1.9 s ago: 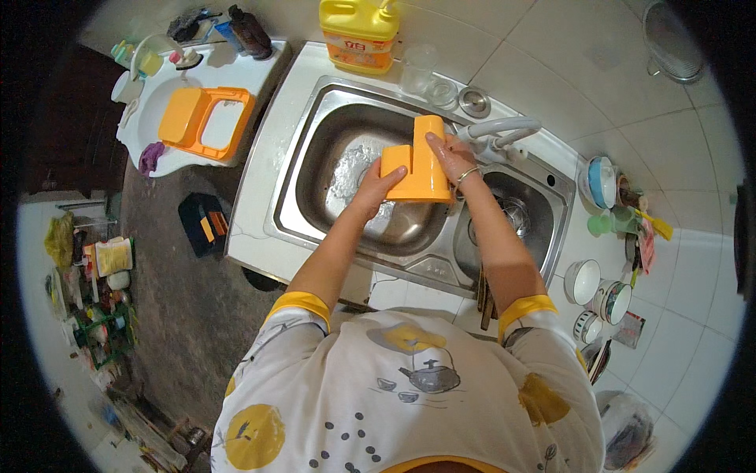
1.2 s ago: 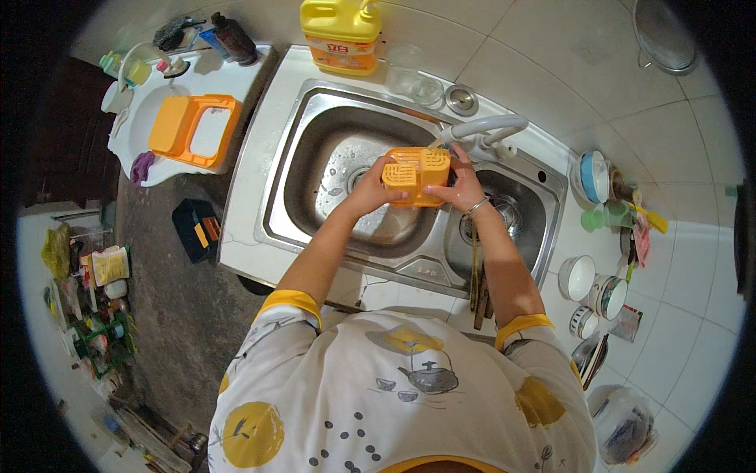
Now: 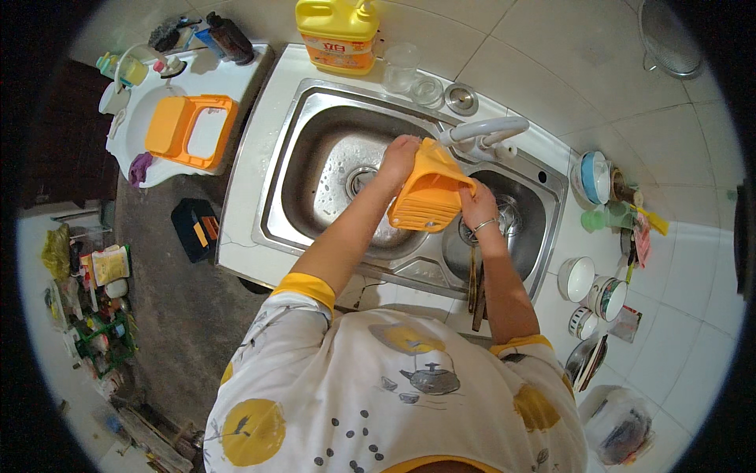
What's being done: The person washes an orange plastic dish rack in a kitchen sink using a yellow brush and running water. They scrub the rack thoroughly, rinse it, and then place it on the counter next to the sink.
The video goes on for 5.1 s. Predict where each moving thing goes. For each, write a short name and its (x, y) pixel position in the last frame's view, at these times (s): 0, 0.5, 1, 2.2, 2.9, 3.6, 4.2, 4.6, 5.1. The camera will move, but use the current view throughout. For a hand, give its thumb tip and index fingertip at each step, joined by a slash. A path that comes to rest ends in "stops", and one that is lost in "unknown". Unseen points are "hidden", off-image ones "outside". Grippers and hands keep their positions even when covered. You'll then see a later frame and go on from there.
orange plastic utensil rack: (430, 187) (437, 172) (424, 182) (407, 178) (414, 194) (399, 189) (405, 197) (407, 187) (415, 190)
steel wool scrubber: (471, 198) (478, 206) (475, 201) (464, 194) (419, 149) (418, 153) (405, 183) (418, 180) (430, 181)
left hand: (417, 141)/(423, 145) (418, 132)/(428, 135) (394, 145)/(414, 158) (373, 141)/(390, 149) (383, 166)/(393, 177) (367, 163)/(382, 165) (393, 176)/(391, 154) (383, 166)/(381, 144) (394, 165)/(397, 150)
right hand: (459, 188)/(463, 181) (452, 165)/(451, 176) (450, 158)/(460, 167) (432, 167)/(439, 171) (415, 177)/(409, 165) (425, 163)/(420, 149) (410, 193)/(402, 176) (429, 192)/(423, 173) (429, 187)/(426, 170)

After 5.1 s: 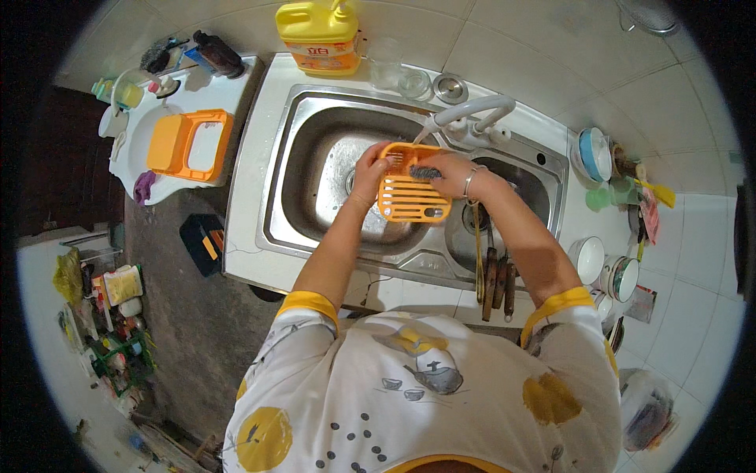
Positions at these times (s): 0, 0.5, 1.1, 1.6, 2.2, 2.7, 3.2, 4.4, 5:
steel wool scrubber: (425, 173) (428, 157) (399, 170) (407, 171) (398, 169) (409, 175) (396, 162) (413, 159) (409, 166)
left hand: (388, 160)/(390, 146) (390, 154)/(397, 154) (410, 186)/(387, 159) (397, 191)/(392, 173) (404, 190)/(397, 156) (392, 189)/(385, 157) (397, 183)/(390, 147) (391, 175)/(380, 142) (388, 176)/(380, 143)
right hand: (425, 179)/(420, 162) (432, 167)/(437, 150) (409, 178)/(409, 164) (414, 186)/(418, 164) (407, 178)/(409, 169) (428, 185)/(414, 173) (398, 174)/(390, 163) (421, 165)/(418, 159) (417, 170)/(413, 162)

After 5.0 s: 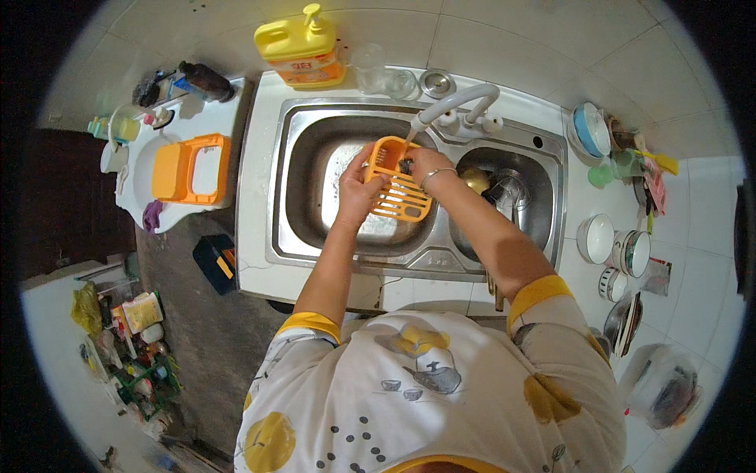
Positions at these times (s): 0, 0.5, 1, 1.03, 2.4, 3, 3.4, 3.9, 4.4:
orange plastic utensil rack: (397, 181) (381, 176) (391, 179) (393, 179) (394, 160) (430, 178) (436, 176) (438, 171) (429, 162)
steel wool scrubber: (406, 166) (447, 159) (446, 184) (447, 184) hidden hidden hidden hidden hidden
left hand: (385, 179)/(374, 147) (360, 180)/(347, 156) (358, 170)/(354, 150) (358, 169)/(355, 150) (379, 179)/(388, 171) (381, 169)/(404, 168) (393, 165)/(411, 162) (402, 149)/(420, 146) (394, 140)/(413, 141)
right hand: (414, 169)/(409, 161) (477, 151)/(473, 146) (444, 139)/(440, 169) (442, 138)/(436, 169) (419, 161)/(426, 155) (445, 148)/(446, 164) (453, 150)/(456, 162) (462, 149)/(460, 157) (455, 135)/(454, 137)

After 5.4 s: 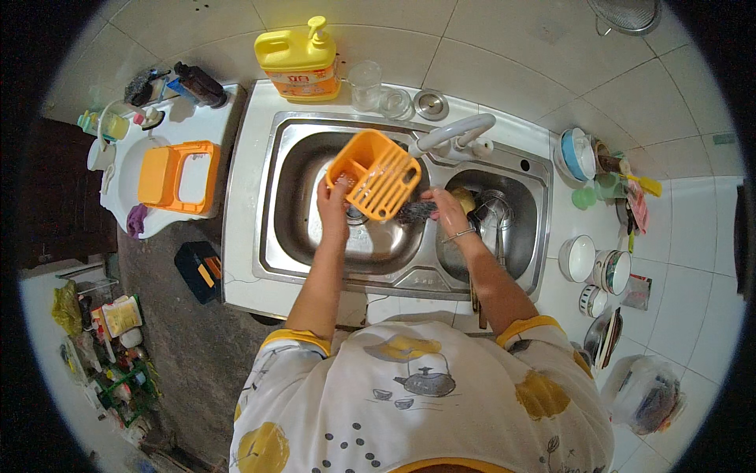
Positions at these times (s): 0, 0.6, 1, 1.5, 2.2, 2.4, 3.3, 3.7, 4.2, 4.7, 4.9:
orange plastic utensil rack: (373, 175) (389, 202) (388, 197) (377, 210) (400, 220) (382, 216) (373, 228) (471, 245) (621, 217) (628, 206) (630, 214)
steel wool scrubber: (415, 213) hidden hidden hidden hidden hidden hidden (382, 229) stops
yellow sponge brush: (643, 183) (643, 183) (643, 183) (643, 183) (643, 183) (643, 183) (643, 183) (643, 183) (643, 183) (634, 176) (666, 188)
left hand: (343, 181)/(339, 172) (359, 193)/(351, 179) (356, 190)/(352, 173) (344, 194)/(349, 193) (362, 203)/(369, 192) (348, 195)/(354, 186) (338, 207)/(345, 195) (430, 208)/(432, 191) (598, 190)/(587, 181) (607, 183)/(597, 178) (612, 192)/(602, 185)
right hand: (435, 190)/(423, 197) (436, 145)/(441, 134) (433, 141)/(445, 134) (408, 216)/(408, 212) (445, 218)/(447, 213) (453, 223)/(455, 216) (452, 242)/(455, 235) (532, 245)/(528, 239) (646, 198)/(640, 195) (640, 177)/(637, 176) (672, 193)/(669, 192)

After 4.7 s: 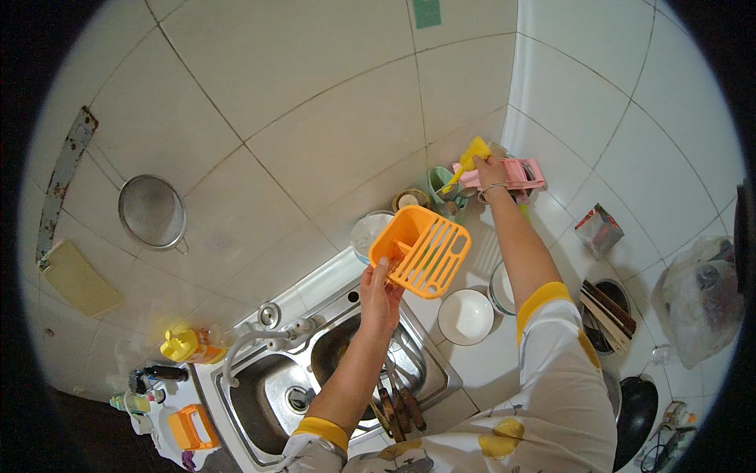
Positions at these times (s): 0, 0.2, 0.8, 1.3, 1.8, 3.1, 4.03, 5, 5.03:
orange plastic utensil rack: (419, 251) (431, 254) (317, 419) (256, 428) (291, 404) (261, 433) (261, 433) (281, 426) (281, 426)
yellow sponge brush: (468, 162) (482, 139) (363, 340) (296, 393) (297, 389) (211, 354) (227, 364) (291, 416) (290, 416)
left hand: (382, 260)/(386, 255) (391, 262)/(395, 255) (289, 416)/(294, 395) (249, 428)/(251, 419) (277, 406)/(278, 399) (176, 341)/(173, 324) (202, 383)/(192, 370) (289, 414)/(293, 409) (289, 414)/(292, 409)
right hand: (472, 156)/(476, 155) (492, 133)/(495, 131) (351, 373)/(350, 361) (322, 422)/(318, 412) (323, 408)/(317, 396) (233, 380)/(225, 363) (251, 386)/(241, 371) (311, 426)/(306, 415) (310, 426)/(304, 415)

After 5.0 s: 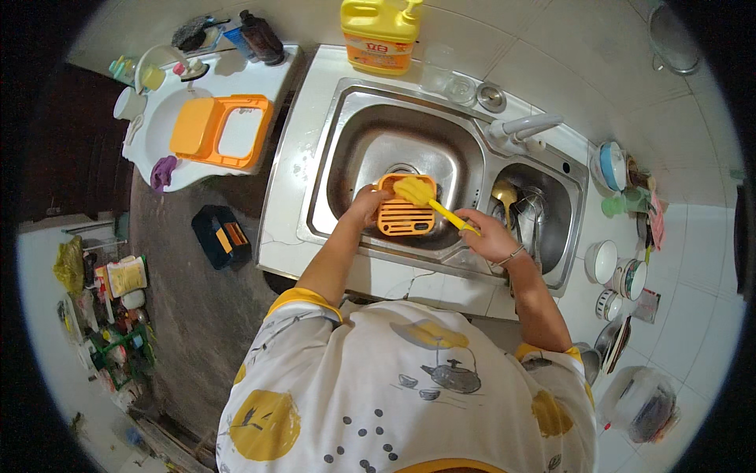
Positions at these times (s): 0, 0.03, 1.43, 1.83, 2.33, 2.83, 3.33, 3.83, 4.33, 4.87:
orange plastic utensil rack: (406, 205) (407, 204) (421, 218) (414, 215) (403, 203) (417, 199) (420, 201) (423, 209) (422, 210) (429, 209)
yellow sponge brush: (432, 203) (433, 203) (436, 198) (428, 201) (418, 196) (419, 193) (431, 192) (435, 196) (442, 197) (443, 208)
left hand: (390, 193)/(388, 189) (391, 193)/(388, 188) (403, 195)/(410, 195) (401, 187)/(407, 190) (390, 182)/(390, 184) (405, 182)/(403, 186) (403, 182)/(401, 187) (406, 187)/(404, 190) (406, 191)/(404, 189) (413, 189)/(412, 190)
right hand: (464, 234)/(458, 217) (464, 233)/(457, 215) (446, 194)/(445, 191) (437, 202)/(435, 195) (426, 206)/(425, 196) (419, 208)/(420, 196) (438, 194)/(438, 192) (444, 199)/(444, 198) (443, 193)/(450, 196) (441, 210)/(447, 208)

